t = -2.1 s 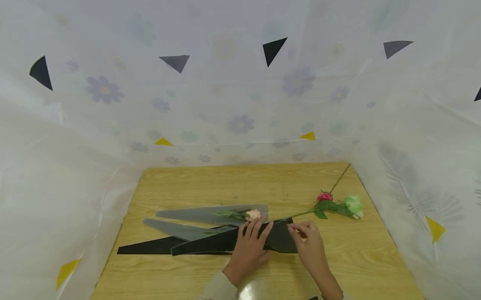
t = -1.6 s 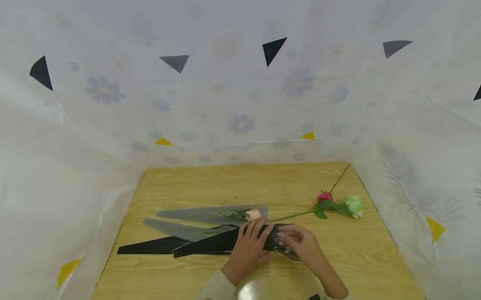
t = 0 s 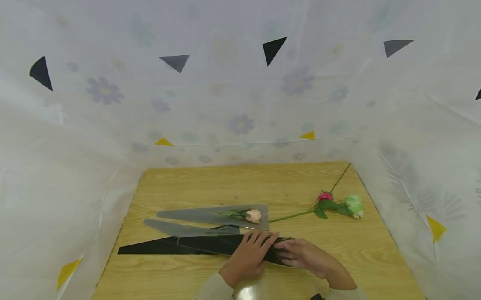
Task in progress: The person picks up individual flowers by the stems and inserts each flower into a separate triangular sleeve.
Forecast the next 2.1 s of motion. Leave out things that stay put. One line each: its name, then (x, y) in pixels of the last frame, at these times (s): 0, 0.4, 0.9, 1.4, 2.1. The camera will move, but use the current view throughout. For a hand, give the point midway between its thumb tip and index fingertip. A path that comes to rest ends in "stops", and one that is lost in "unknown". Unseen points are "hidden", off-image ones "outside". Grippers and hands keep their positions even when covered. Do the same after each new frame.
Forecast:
black triangular sleeve: (240, 246) (239, 241) (237, 236) (235, 234) hidden
left hand: (274, 248) (274, 244) (266, 236) (260, 233) unknown
right hand: (283, 245) (282, 238) (291, 232) (315, 216) unknown

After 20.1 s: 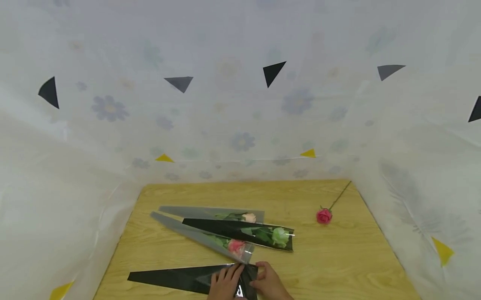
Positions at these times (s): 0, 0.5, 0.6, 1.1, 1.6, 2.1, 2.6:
black triangular sleeve: (201, 278) (210, 279) (212, 280) (224, 279) (230, 277) (239, 267) (240, 266)
left hand: (249, 282) (253, 280) (253, 281) (248, 277) (248, 272) (247, 265) (242, 264)
right hand: (255, 275) (264, 273) (267, 272) (277, 269) (283, 264) (284, 260) (288, 258)

